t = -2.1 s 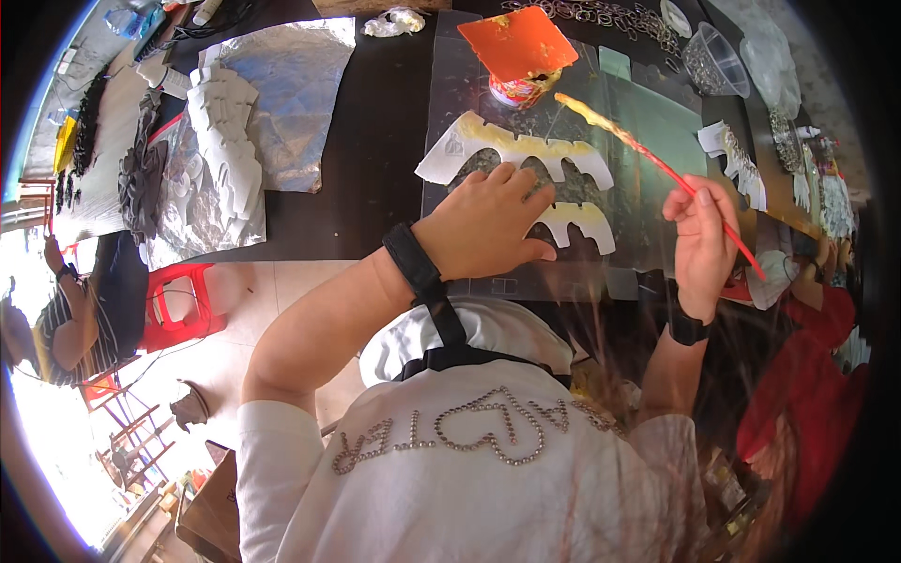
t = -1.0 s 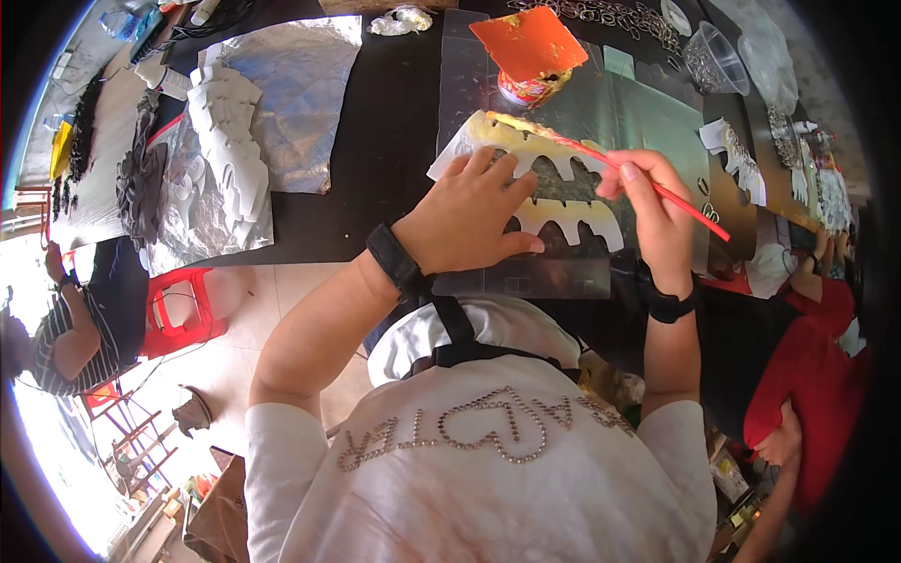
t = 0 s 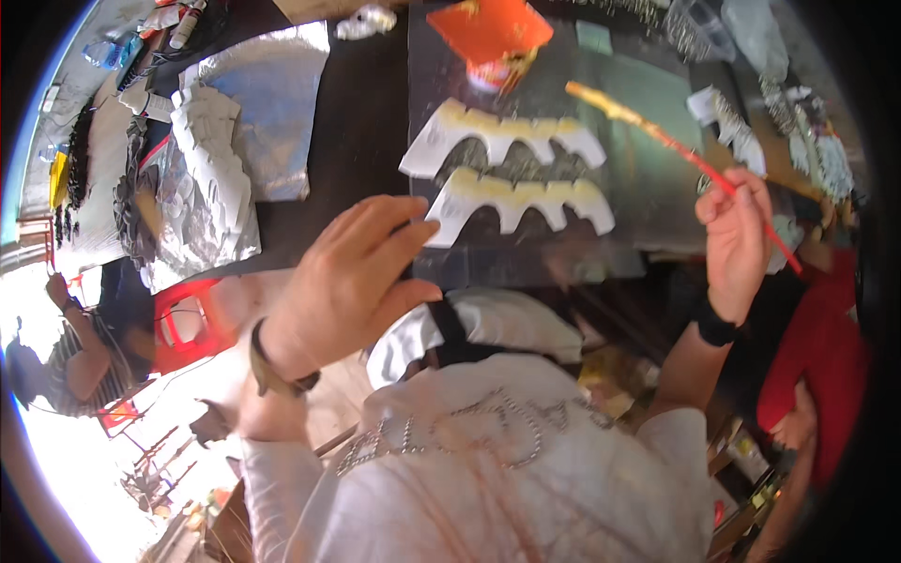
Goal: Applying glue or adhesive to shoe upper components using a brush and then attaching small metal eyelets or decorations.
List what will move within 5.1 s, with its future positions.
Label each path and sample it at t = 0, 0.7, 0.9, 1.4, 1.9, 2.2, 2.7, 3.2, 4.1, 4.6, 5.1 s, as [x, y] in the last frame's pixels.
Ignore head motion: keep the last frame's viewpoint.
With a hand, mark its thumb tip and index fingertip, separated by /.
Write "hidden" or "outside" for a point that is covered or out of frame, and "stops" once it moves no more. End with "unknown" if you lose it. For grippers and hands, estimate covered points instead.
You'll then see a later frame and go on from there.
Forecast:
red-handled glue brush: [690, 156] [640, 82] [635, 83] [634, 71] stops
orange square cover: [490, 27] [504, 17] [502, 19] [506, 20] [493, 45] stops
silver metal eyelet loop: [697, 159] [697, 159] [697, 159] [697, 159] [693, 160] [700, 160] [520, 192] [476, 196] [473, 195] [474, 195] [470, 189]
left hand: [429, 289]/[432, 225] [478, 55]/[476, 48] [476, 80]/[484, 63] [474, 105]/[489, 59] [459, 275]/[456, 224] [463, 254]/[459, 212] [448, 261]/[450, 236] [464, 278]/[456, 234] [485, 280]/[483, 229] [486, 279]/[482, 221] [492, 273]/[481, 216]
right hand: [748, 190]/[727, 168] [629, 65]/[620, 74] [623, 72]/[617, 76] [706, 154]/[709, 137] [695, 167]/[700, 159] [701, 170]/[702, 163] [535, 181]/[530, 174] [481, 178]/[482, 172] [478, 175]/[482, 174] [483, 176]/[482, 169] [484, 185]/[478, 177]

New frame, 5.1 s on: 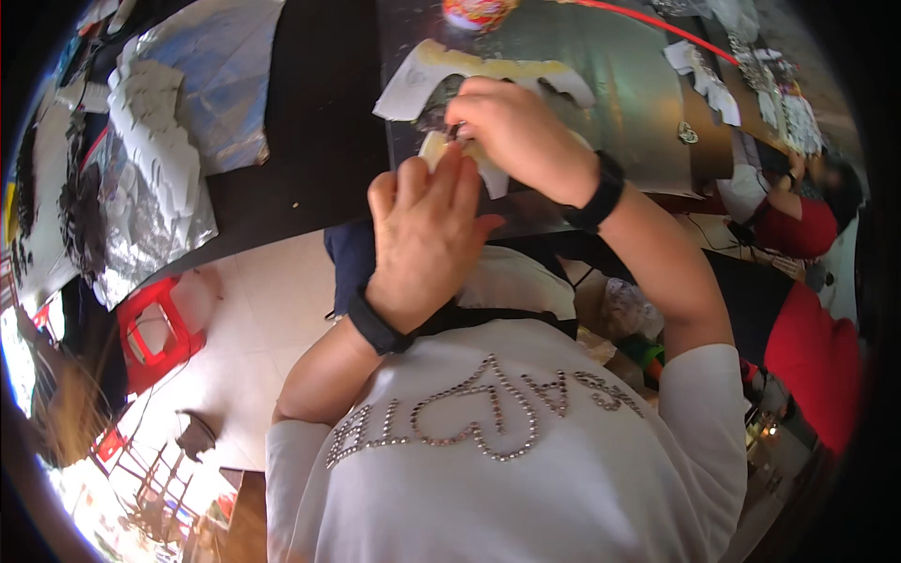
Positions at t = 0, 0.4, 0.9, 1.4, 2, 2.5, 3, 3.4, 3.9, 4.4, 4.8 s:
silver metal eyelet loop: hidden hidden [684, 129] [554, 141] [493, 139] stops
left hand: [485, 225]/[472, 162] [491, 207]/[469, 148] [500, 205]/[486, 151] [515, 248]/[517, 197] [515, 248]/[517, 199] [522, 237]/[518, 175] [523, 241]/[511, 165] [511, 226]/[509, 164] [525, 214]/[515, 163] [539, 213]/[519, 156] [546, 232]/[530, 170]
right hand: [469, 129]/[463, 121] [622, 118]/[617, 101] [680, 129]/[681, 113] [568, 135]/[555, 130] [497, 128]/[495, 119] [496, 125]/[496, 121] [506, 133]/[498, 123] [502, 131]/[495, 128] [495, 132]/[489, 122] [567, 65]/[567, 25] [482, 32]/[474, 1]

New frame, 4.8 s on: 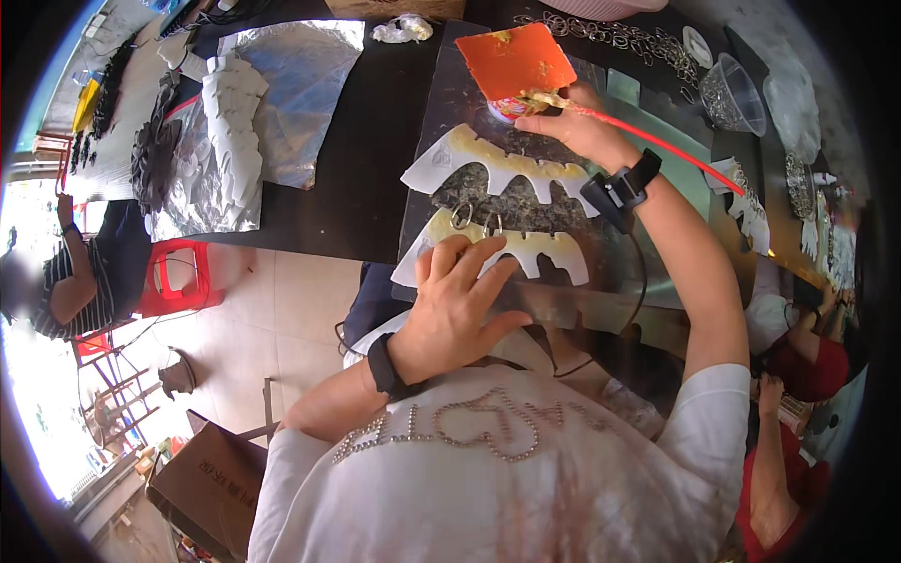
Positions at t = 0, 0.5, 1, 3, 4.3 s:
red printed glue cup: [517, 108] [508, 81] stops
orange square cover: [515, 62] [507, 38] stops
silver metal eyelet loop: hidden hidden [700, 257] [482, 145] [477, 142]
left hand: [515, 318]/[513, 262] [428, 292]/[433, 241] [438, 205]/[447, 164] [454, 215]/[450, 179] [463, 207]/[480, 151]
right hand: [518, 124]/[522, 91] [531, 100]/[540, 69] [702, 255]/[710, 248] [488, 135]/[493, 135] [486, 135]/[489, 128]

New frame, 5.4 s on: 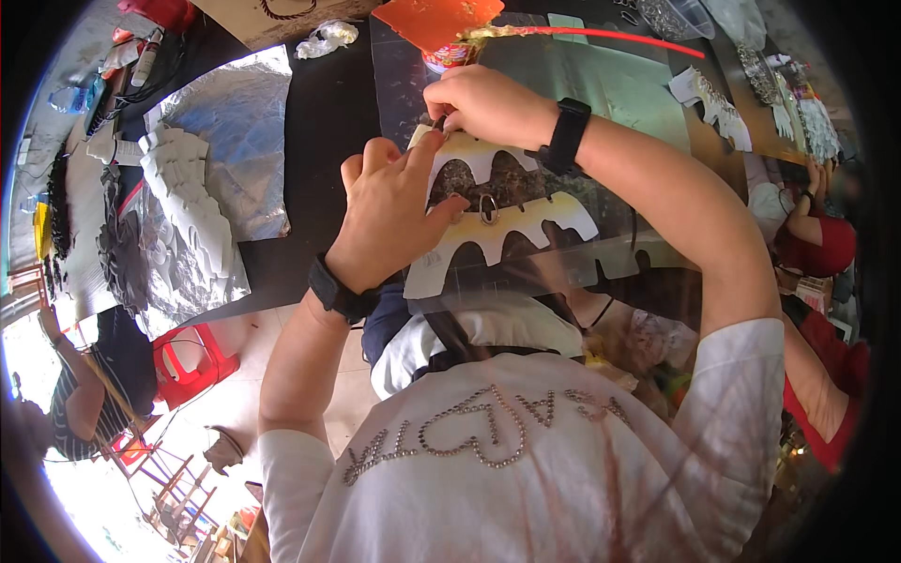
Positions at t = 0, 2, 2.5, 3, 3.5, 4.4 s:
silver metal eyelet loop: hidden [695, 166] [680, 164] [488, 126] [479, 132] [476, 129]
left hand: [451, 205]/[442, 140] [507, 250]/[498, 189] [504, 241]/[498, 183] [502, 244]/[494, 186] [502, 246]/[493, 193] [500, 223]/[490, 168]
right hand: [449, 127]/[447, 116] [692, 174]/[694, 160] [687, 164]/[685, 159] [499, 118]/[495, 112] [471, 117]/[475, 115] [485, 125]/[476, 115]

